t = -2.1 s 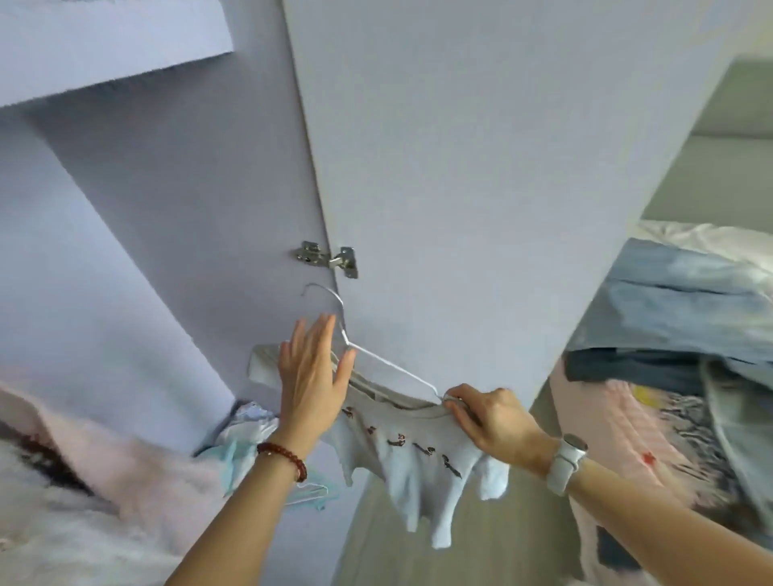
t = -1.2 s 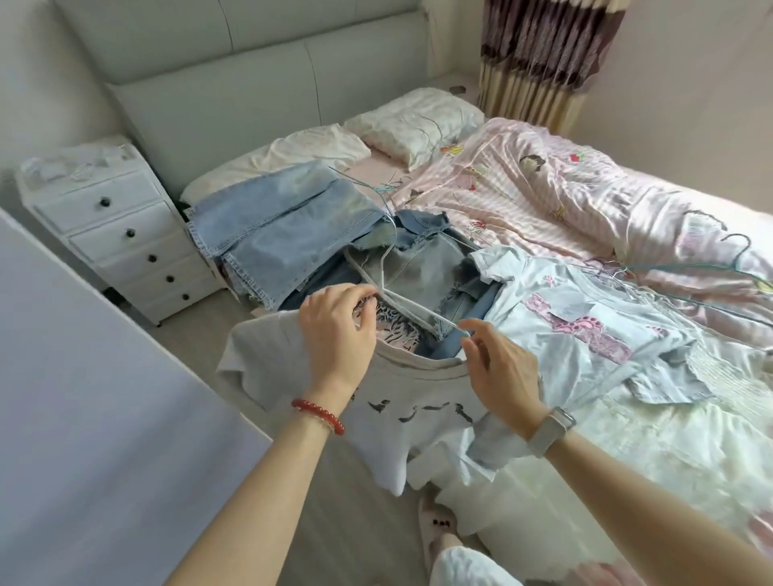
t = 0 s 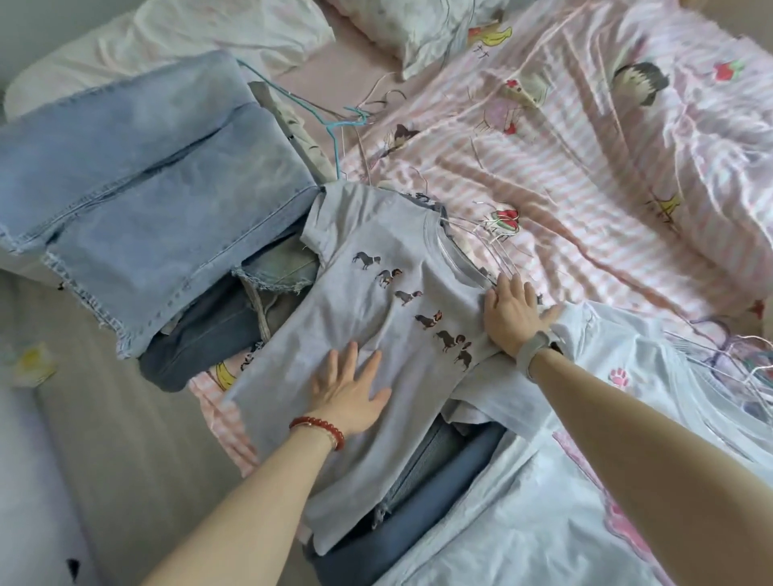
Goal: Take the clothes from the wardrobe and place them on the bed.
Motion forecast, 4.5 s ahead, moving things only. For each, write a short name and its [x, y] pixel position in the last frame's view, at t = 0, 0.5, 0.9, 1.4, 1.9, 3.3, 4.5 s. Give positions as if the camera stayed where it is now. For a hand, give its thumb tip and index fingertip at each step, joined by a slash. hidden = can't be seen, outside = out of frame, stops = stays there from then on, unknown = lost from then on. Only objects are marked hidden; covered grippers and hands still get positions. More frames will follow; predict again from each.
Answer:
grey T-shirt with dog print: [380, 344] [356, 343] stops
left hand: [386, 384]/[377, 347] [214, 437]/[193, 387] outside unknown
right hand: [492, 286]/[500, 274] [328, 362]/[328, 313] outside unknown

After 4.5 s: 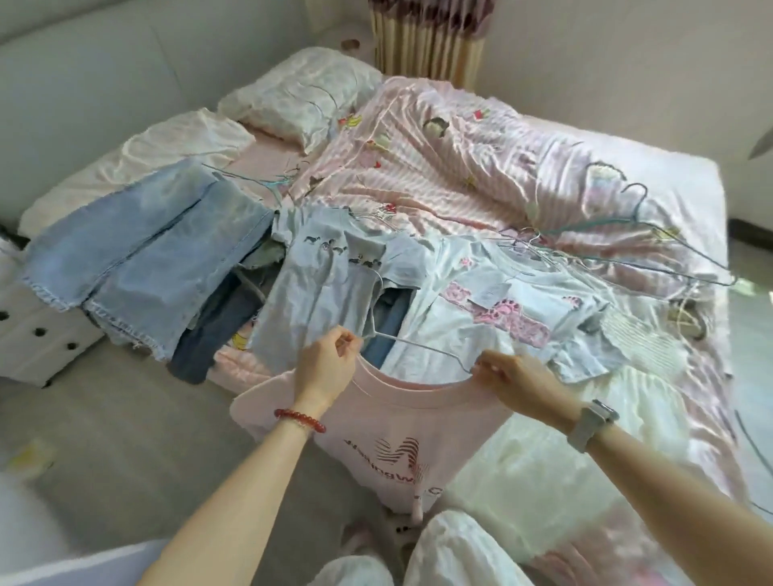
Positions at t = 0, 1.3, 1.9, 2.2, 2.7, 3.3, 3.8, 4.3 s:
pink T-shirt with red lettering: [393, 435] [476, 346] [459, 362] stops
left hand: [357, 337]/[355, 341] [493, 316]/[482, 298] [437, 277]/[429, 258] [304, 405]/[285, 385] unknown
right hand: [476, 363]/[477, 369] [583, 265]/[585, 265] [492, 258]/[490, 243] [363, 349]/[345, 334] outside unknown

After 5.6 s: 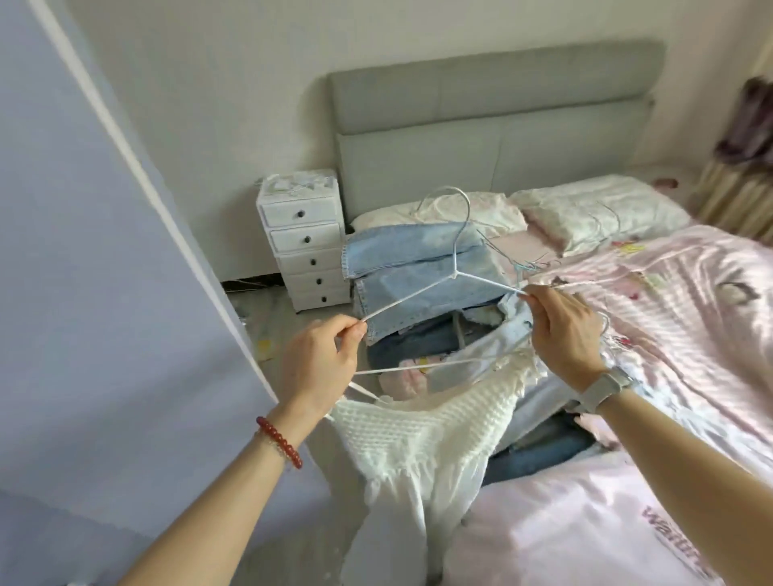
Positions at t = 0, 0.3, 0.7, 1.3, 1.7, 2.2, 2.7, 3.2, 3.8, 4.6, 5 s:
white crochet strap dress: [423, 459] [485, 440] [536, 465] [566, 575] outside outside outside outside outside hidden hidden
left hand: [357, 321]/[361, 330] [472, 302]/[443, 268] [530, 383]/[522, 362] [602, 532]/[587, 545] outside unknown
right hand: [531, 287]/[526, 292] [688, 354]/[671, 351] outside outside unknown

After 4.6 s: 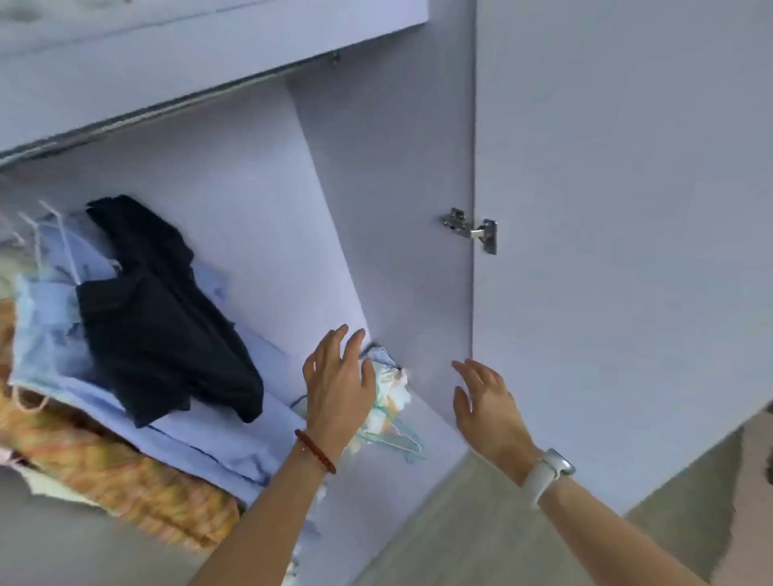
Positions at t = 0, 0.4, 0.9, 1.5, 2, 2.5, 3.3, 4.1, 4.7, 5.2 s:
black collared top: [163, 326] [163, 326] [126, 337] [151, 307] [300, 384] [708, 553] outside outside outside outside
left hand: [363, 359]/[360, 330] [137, 315]/[120, 289] [55, 350]/[35, 322] [64, 357]/[47, 329] [262, 304]/[244, 275] [732, 472]/[731, 492] outside outside [605, 488]/[599, 452] [195, 420]/[171, 391]
right hand: [458, 385]/[455, 354] [274, 324]/[260, 314] [64, 322]/[96, 302] [132, 251]/[144, 238] [352, 349]/[347, 326] outside unknown

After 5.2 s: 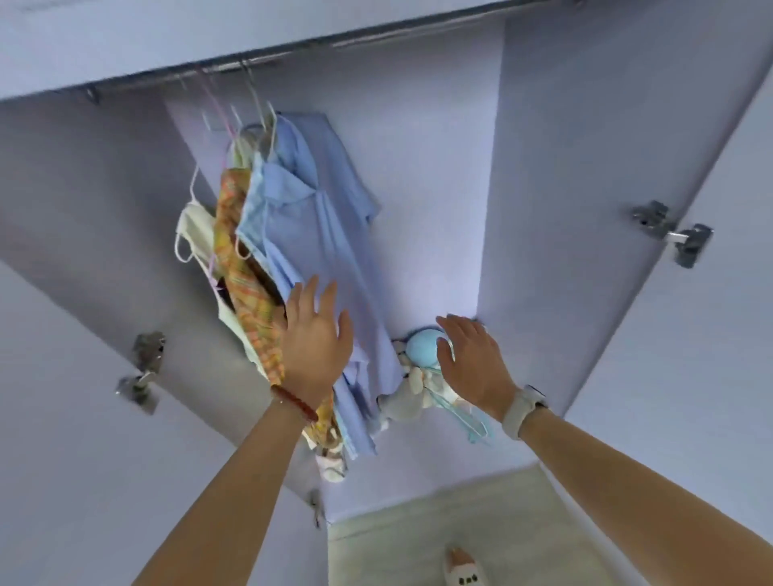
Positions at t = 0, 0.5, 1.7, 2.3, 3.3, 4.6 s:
lavender-blue button-up shirt: [320, 254] [299, 252] [397, 340] outside outside hidden
left hand: [341, 309]/[331, 280] [234, 221]/[231, 202] [389, 262]/[381, 232] outside outside unknown
right hand: [442, 339]/[439, 317] [255, 184]/[284, 193] [467, 296]/[479, 304] outside unknown

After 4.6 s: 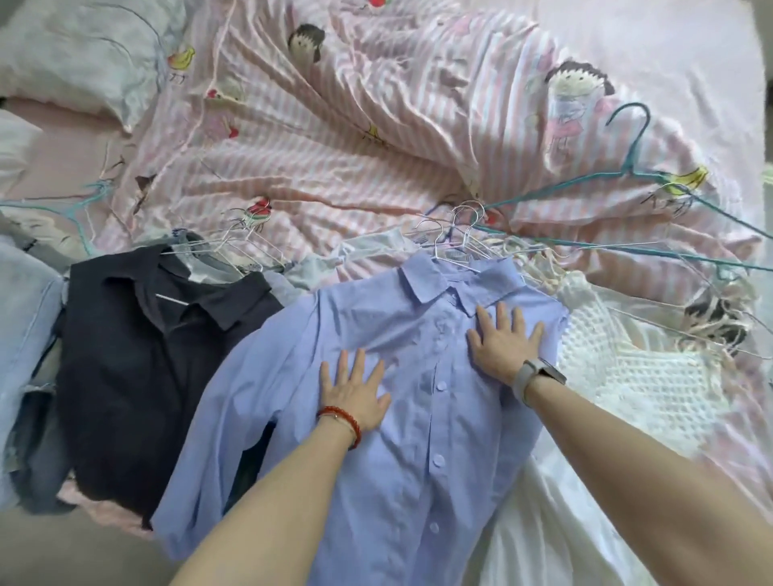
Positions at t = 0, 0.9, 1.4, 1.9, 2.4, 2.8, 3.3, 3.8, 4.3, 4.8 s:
lavender-blue button-up shirt: [405, 411] [309, 530] stops
left hand: [387, 388]/[380, 355] outside unknown
right hand: [473, 328]/[479, 309] outside unknown

